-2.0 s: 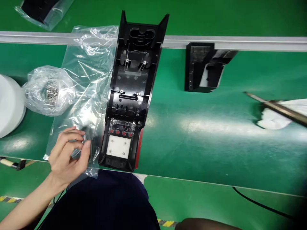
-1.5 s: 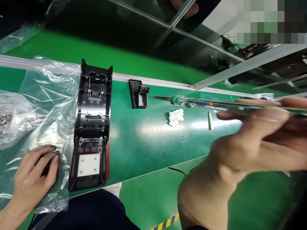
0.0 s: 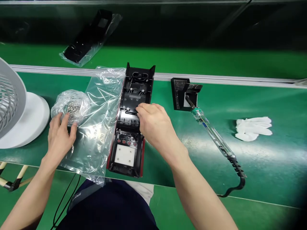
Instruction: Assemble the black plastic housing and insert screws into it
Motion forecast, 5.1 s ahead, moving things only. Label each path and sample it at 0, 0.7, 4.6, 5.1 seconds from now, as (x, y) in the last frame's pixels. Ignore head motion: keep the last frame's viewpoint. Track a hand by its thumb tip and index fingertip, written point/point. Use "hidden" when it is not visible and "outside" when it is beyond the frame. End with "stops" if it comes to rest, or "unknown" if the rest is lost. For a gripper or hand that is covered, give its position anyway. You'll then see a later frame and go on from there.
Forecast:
black plastic housing: (132, 118) (139, 114) (171, 38) (171, 38)
left hand: (75, 122)/(68, 111) (67, 124)/(63, 117) unknown
right hand: (147, 114)/(137, 112) (143, 98)/(140, 103) unknown

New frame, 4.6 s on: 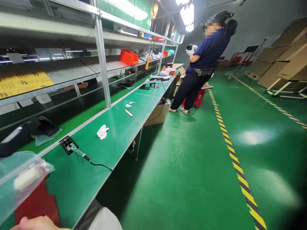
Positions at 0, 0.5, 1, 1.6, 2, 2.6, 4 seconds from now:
black plastic housing: hidden hidden outside (21, 202) outside outside (24, 182)
clear plastic bag: hidden hidden (31, 198) (41, 196) (5, 206) outside outside

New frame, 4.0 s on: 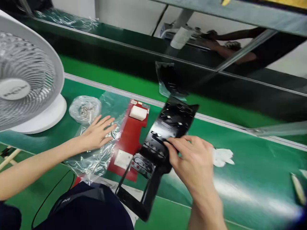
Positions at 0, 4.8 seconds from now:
black plastic housing: (158, 150) (135, 130)
clear plastic bag: (101, 137) (108, 120)
left hand: (111, 134)/(115, 123) (112, 138)/(111, 140)
right hand: (169, 138)/(165, 140) (143, 162)/(141, 156)

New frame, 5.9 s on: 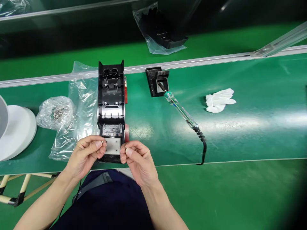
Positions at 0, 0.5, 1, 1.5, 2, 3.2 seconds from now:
small metal screw insert: (103, 142) (96, 140) (95, 144) (89, 147) (89, 147) (106, 124)
small metal screw insert: (126, 149) (129, 143) (118, 125) (117, 124) (117, 125) (121, 124)
left hand: (103, 142)/(102, 138) (96, 140)/(96, 138) (92, 145)/(94, 141) (88, 146)/(88, 147) (89, 146)/(89, 148) (105, 125)/(105, 122)
right hand: (126, 148)/(127, 147) (130, 140)/(126, 138) (121, 124)/(117, 125) (117, 121)/(116, 123) (116, 122)/(117, 125) (142, 138)/(140, 138)

